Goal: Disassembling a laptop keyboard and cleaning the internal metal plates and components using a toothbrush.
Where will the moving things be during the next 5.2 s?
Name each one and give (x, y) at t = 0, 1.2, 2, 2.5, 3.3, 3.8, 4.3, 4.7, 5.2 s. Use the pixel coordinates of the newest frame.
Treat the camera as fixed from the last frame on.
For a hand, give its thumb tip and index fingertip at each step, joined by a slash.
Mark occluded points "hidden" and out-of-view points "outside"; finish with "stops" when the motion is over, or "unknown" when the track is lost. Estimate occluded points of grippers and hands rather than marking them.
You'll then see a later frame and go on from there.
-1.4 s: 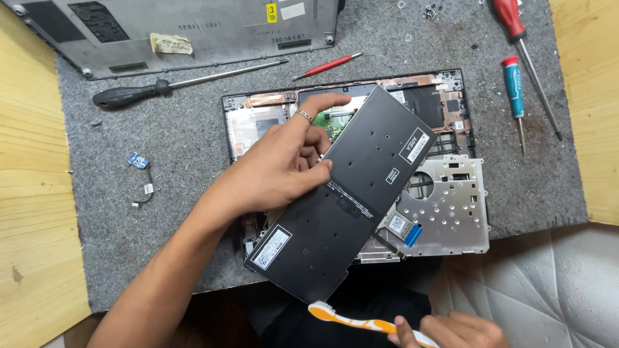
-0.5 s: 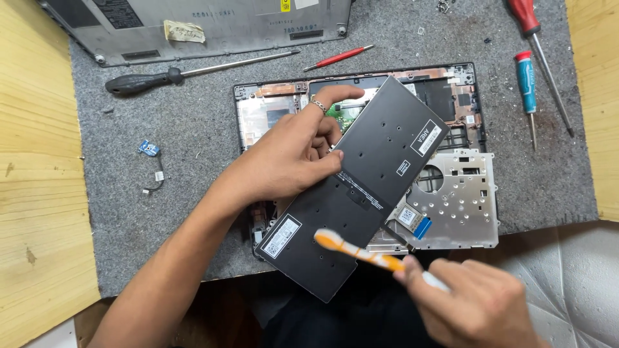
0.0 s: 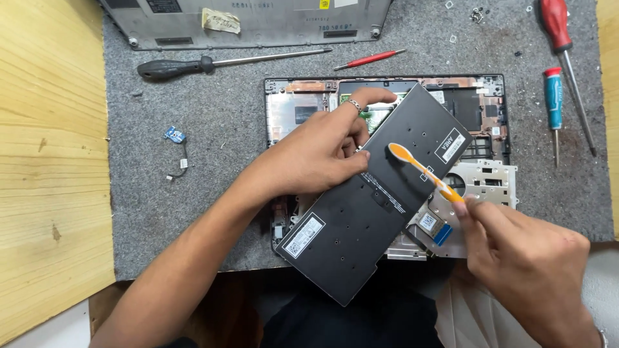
black laptop keyboard: (377, 193) (384, 179) (346, 104) (266, 85) (290, 98) (391, 58) (388, 46) (387, 49) (385, 71)
orange and white toothbrush: (437, 182) (365, 280) (558, 138) (535, 142) (566, 98) stops
left hand: (362, 158)/(396, 103) (357, 151)/(391, 103) (325, 61)/(336, 34) (286, 71)/(336, 86) (223, 33)/(296, 27) (302, 41)/(303, 28) (278, 18)/(280, 2) (287, 20)/(285, 2) (277, 47)/(266, 28)
right hand: (466, 202)/(470, 216) (404, 289)/(404, 277) (558, 163)/(566, 159) (537, 156)/(553, 144) (418, 100)/(408, 87) (516, 3)/outside (496, 29)/(476, 19) (500, 21)/(478, 18) (465, 51)/(471, 3)

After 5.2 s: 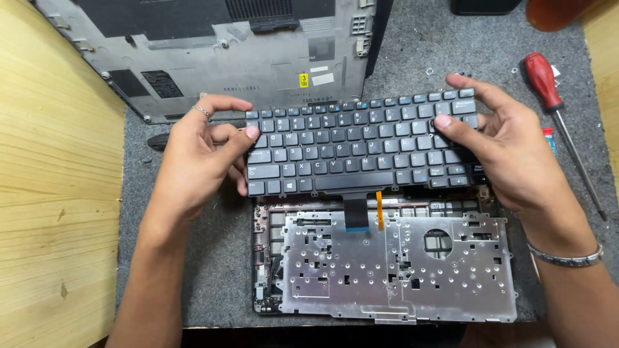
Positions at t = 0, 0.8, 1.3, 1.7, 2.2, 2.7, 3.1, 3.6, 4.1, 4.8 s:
black laptop keyboard: (363, 143) (355, 155) (355, 152) (360, 153) (352, 152) (255, 139) stops
orange and white toothbrush: (520, 195) (520, 195) (520, 195) (520, 195) (520, 195) (520, 195) (520, 195) (520, 195) (568, 198) (339, 180)
perforated silver metal plate: (397, 268) (397, 268) (407, 263) (406, 262) (398, 270) (370, 212) (397, 108) (361, 105) (355, 125) (358, 109)
left hand: (257, 130)/(249, 112) (261, 146)/(252, 125) (283, 141)/(283, 139) (289, 142)/(288, 142) (292, 144)/(288, 146) (297, 171)/(297, 167) (323, 180)/(329, 156) (282, 136)/(288, 141) (290, 145)/(300, 149) (309, 181)/(313, 147)
right hand: (439, 125)/(445, 79) (455, 119)/(451, 108) (414, 262)/(415, 208) (416, 253)/(402, 203) (427, 257)/(408, 222) (467, 227)/(470, 230) (385, 191)/(381, 182) (513, 152)/(516, 153) (585, 211)/(597, 195) (404, 187)/(410, 177)

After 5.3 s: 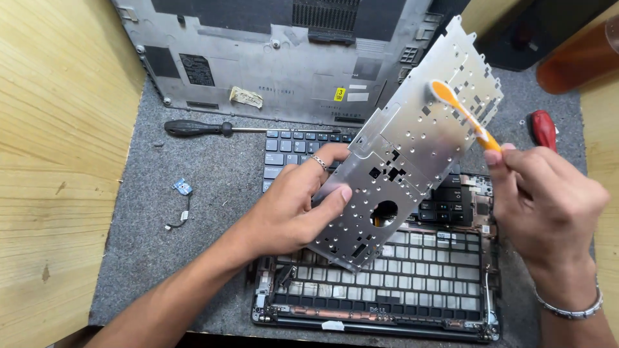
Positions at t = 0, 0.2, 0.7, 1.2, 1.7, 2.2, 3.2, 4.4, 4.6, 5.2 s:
orange and white toothbrush: (481, 133) (410, 194) (601, 103) (582, 137) (525, 162) (407, 224) (414, 205) (414, 211) (471, 163) (443, 180)
perforated silver metal plate: (406, 155) (429, 147) (415, 183) (397, 178) (363, 224) (376, 222) (362, 237) (352, 203) (350, 206) (356, 196)
left hand: (349, 194)/(358, 166) (347, 196)/(352, 167) (331, 205)/(353, 174) (329, 193)/(329, 178) (344, 202)/(360, 194) (340, 235)/(373, 188) (342, 234)/(372, 181) (318, 196)/(338, 131) (322, 198)/(342, 133) (319, 185)/(335, 118)
right hand: (492, 150)/(500, 162) (445, 211)/(443, 214) (572, 159)/(528, 146) (512, 169)/(528, 179) (507, 181)/(519, 155) (439, 229)/(421, 209) (463, 220)/(437, 218) (455, 224)/(437, 219) (478, 174)/(486, 181) (458, 186)/(467, 196)

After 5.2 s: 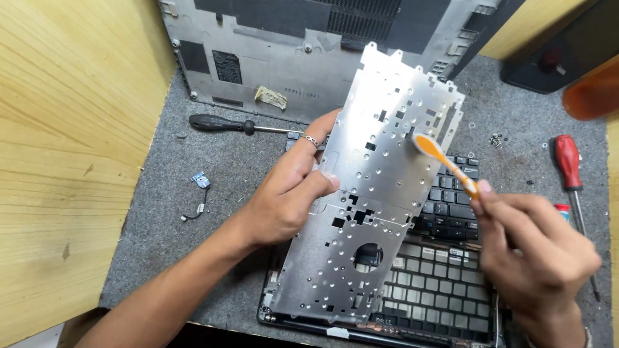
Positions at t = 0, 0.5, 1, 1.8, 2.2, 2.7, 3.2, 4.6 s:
orange and white toothbrush: (462, 179) (419, 204) (418, 224) (443, 191) (483, 172) (434, 203) (366, 248) (347, 280)
perforated silver metal plate: (372, 189) (389, 164) (401, 166) (411, 159) (394, 174) (394, 162) (339, 158) (372, 179)
left hand: (338, 174)/(358, 111) (343, 169)/(354, 106) (354, 181)/(362, 114) (351, 173)/(359, 109) (348, 167)/(366, 120) (331, 150)/(354, 112) (304, 116)/(331, 89) (339, 151)/(361, 115)
right hand: (474, 190)/(483, 201) (454, 216)/(441, 223) (465, 239)/(443, 229) (466, 199)/(467, 211) (498, 185)/(504, 190) (482, 217)/(459, 211) (402, 259)/(384, 245) (394, 273)/(363, 268)

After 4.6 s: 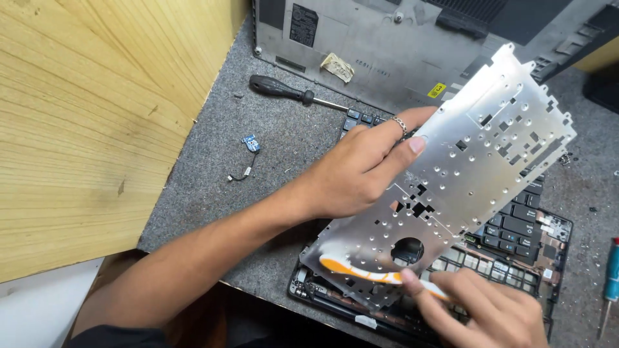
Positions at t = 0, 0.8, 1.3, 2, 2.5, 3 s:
orange and white toothbrush: (387, 277) (466, 222) (389, 306) (424, 260) (401, 268) (440, 246)
perforated silver metal plate: (445, 179) (444, 185) (441, 170) (444, 179) (463, 187) (473, 192)
left hand: (418, 144)/(443, 109) (425, 147)/(442, 133) (419, 138)/(429, 131) (423, 148)/(437, 136) (435, 158)/(442, 148) (437, 161)/(449, 155)
right hand: (439, 280)/(407, 269) (488, 254)/(483, 232) (413, 286)/(430, 305) (461, 275)/(443, 262) (451, 277)/(425, 259) (479, 272)/(457, 247)

